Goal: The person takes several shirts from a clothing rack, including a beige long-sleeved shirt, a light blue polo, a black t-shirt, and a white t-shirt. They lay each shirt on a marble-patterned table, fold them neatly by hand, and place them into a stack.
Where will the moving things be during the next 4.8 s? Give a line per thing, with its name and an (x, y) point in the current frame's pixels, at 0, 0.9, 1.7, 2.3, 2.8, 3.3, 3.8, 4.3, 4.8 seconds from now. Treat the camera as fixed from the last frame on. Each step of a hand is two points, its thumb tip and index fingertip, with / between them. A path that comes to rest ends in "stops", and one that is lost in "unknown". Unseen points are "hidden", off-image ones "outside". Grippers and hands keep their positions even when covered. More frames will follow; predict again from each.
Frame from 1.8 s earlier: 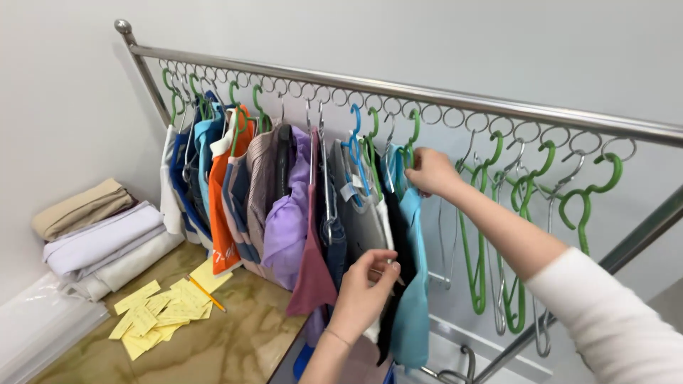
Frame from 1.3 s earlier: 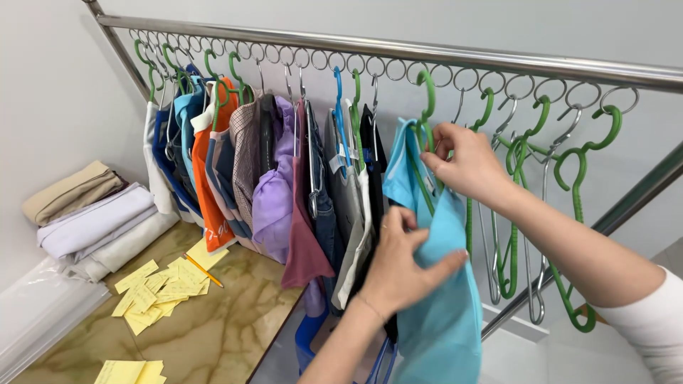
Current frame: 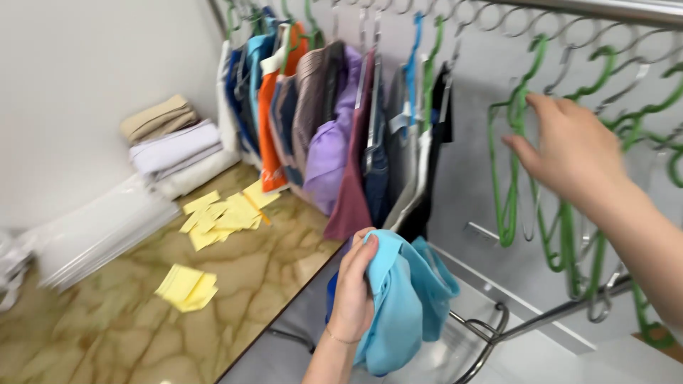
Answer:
light blue polo shirt: (400, 299) outside outside outside outside (102, 352) (141, 323) (149, 362) (167, 357)
left hand: (374, 238)/(381, 242) outside outside outside outside outside outside outside outside
right hand: (507, 135)/(531, 96) outside outside outside unknown

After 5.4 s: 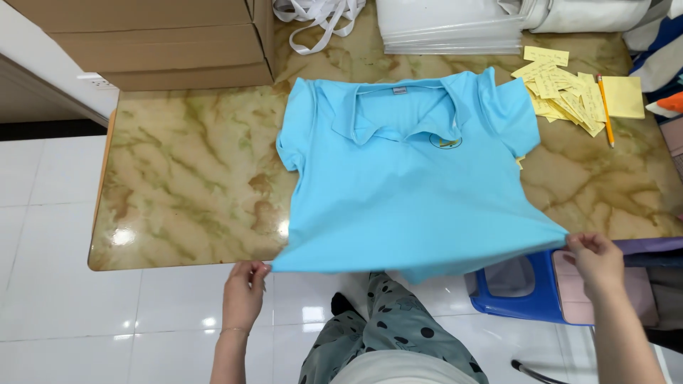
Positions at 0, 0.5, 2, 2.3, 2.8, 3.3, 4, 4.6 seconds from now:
light blue polo shirt: (411, 187) (406, 183) (401, 164) (406, 162) (409, 159) (408, 163) (416, 162) (414, 181)
left hand: (262, 266)/(264, 273) (299, 243)/(292, 255) (268, 148)/(271, 182) (282, 124)/(294, 144) (319, 118)/(315, 140) (262, 148)/(261, 170) (359, 139)/(353, 128) (355, 136)/(339, 112)
right hand: (572, 234)/(574, 237) (527, 202)/(527, 201) (398, 146)/(395, 134) (395, 151)/(392, 142) (395, 149)/(392, 146) (396, 147)/(392, 146) (415, 145)/(411, 141) (521, 143)/(533, 155)

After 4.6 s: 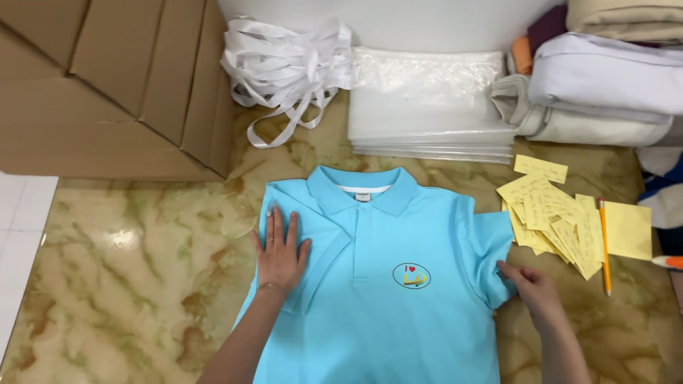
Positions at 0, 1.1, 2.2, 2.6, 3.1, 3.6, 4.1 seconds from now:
light blue polo shirt: (379, 288) (378, 291) (371, 286) (365, 311) (364, 316) (370, 303) (368, 312)
left hand: (311, 242)/(296, 213) (389, 256)/(399, 262) (281, 186)/(272, 182) (252, 276)/(257, 261) (274, 259)/(249, 267) (283, 229)/(263, 208) (288, 253)/(287, 247)
right hand: (501, 266)/(513, 283) (490, 281)/(513, 276) (484, 192)/(484, 191) (507, 266)/(504, 269) (461, 257)/(470, 264) (467, 239)/(486, 221) (470, 269)/(455, 260)

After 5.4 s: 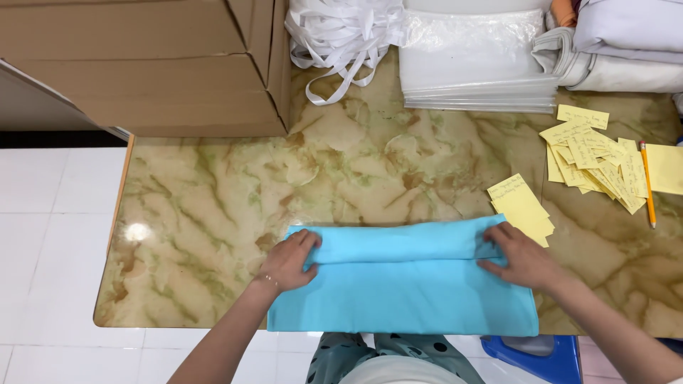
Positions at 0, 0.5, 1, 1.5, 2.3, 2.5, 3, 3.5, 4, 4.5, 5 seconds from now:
light blue polo shirt: (403, 275) (391, 271) (388, 284) (385, 277) (379, 288) (381, 283) (386, 291) (365, 247) (365, 254) (364, 258) (367, 265)
left hand: (316, 263)/(315, 244) (309, 229)/(311, 218) (311, 267)/(304, 248) (304, 255)/(307, 237) (305, 272)/(300, 243) (291, 254)/(294, 243) (306, 293)/(293, 261) (273, 260)/(278, 251) (321, 241)/(315, 228) (326, 265)/(311, 241) (282, 284)/(262, 287)
right hand: (484, 262)/(486, 238) (473, 226)/(465, 218) (464, 274)/(469, 246) (471, 253)/(461, 230) (460, 274)/(449, 241) (473, 243)/(458, 231) (463, 279)/(451, 238) (466, 230)/(458, 220) (406, 240)/(413, 212) (402, 263)/(402, 234) (391, 259)/(381, 244)

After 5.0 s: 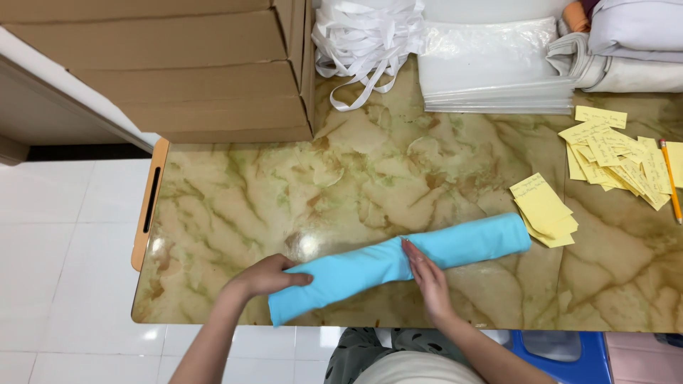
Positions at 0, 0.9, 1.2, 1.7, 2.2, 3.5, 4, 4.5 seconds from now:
light blue polo shirt: (395, 261) (468, 230) (449, 232) (457, 242) (469, 238) outside outside outside
left hand: (314, 279)/(293, 284) (472, 273)/(465, 227) (442, 277)/(453, 230) (439, 262)/(427, 224) (430, 217)/(411, 222) outside (617, 101)/(567, 84) (509, 238)/(498, 217)
right hand: (418, 256)/(406, 242) (431, 269)/(425, 264) (473, 260)/(476, 252) (476, 217)/(509, 207) (529, 220)/(532, 227) outside outside (668, 314)/(654, 298)

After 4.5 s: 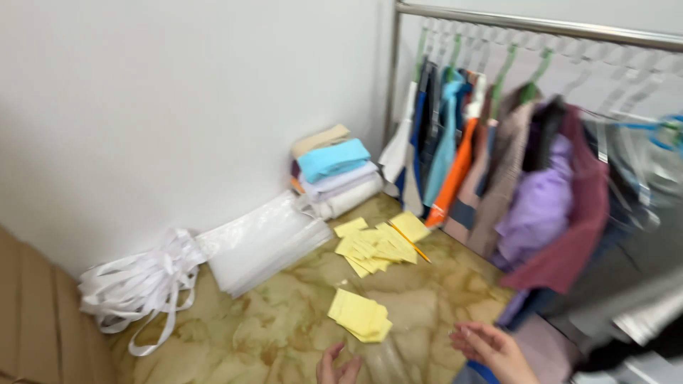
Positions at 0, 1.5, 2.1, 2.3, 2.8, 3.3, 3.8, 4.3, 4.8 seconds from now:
black t-shirt: hidden outside outside outside (647, 338) outside outside outside outside
left hand: (357, 352)/(341, 339) outside outside outside (680, 312)/(649, 321) outside outside outside outside
right hand: (467, 330)/(457, 323) outside outside outside outside outside outside outside outside

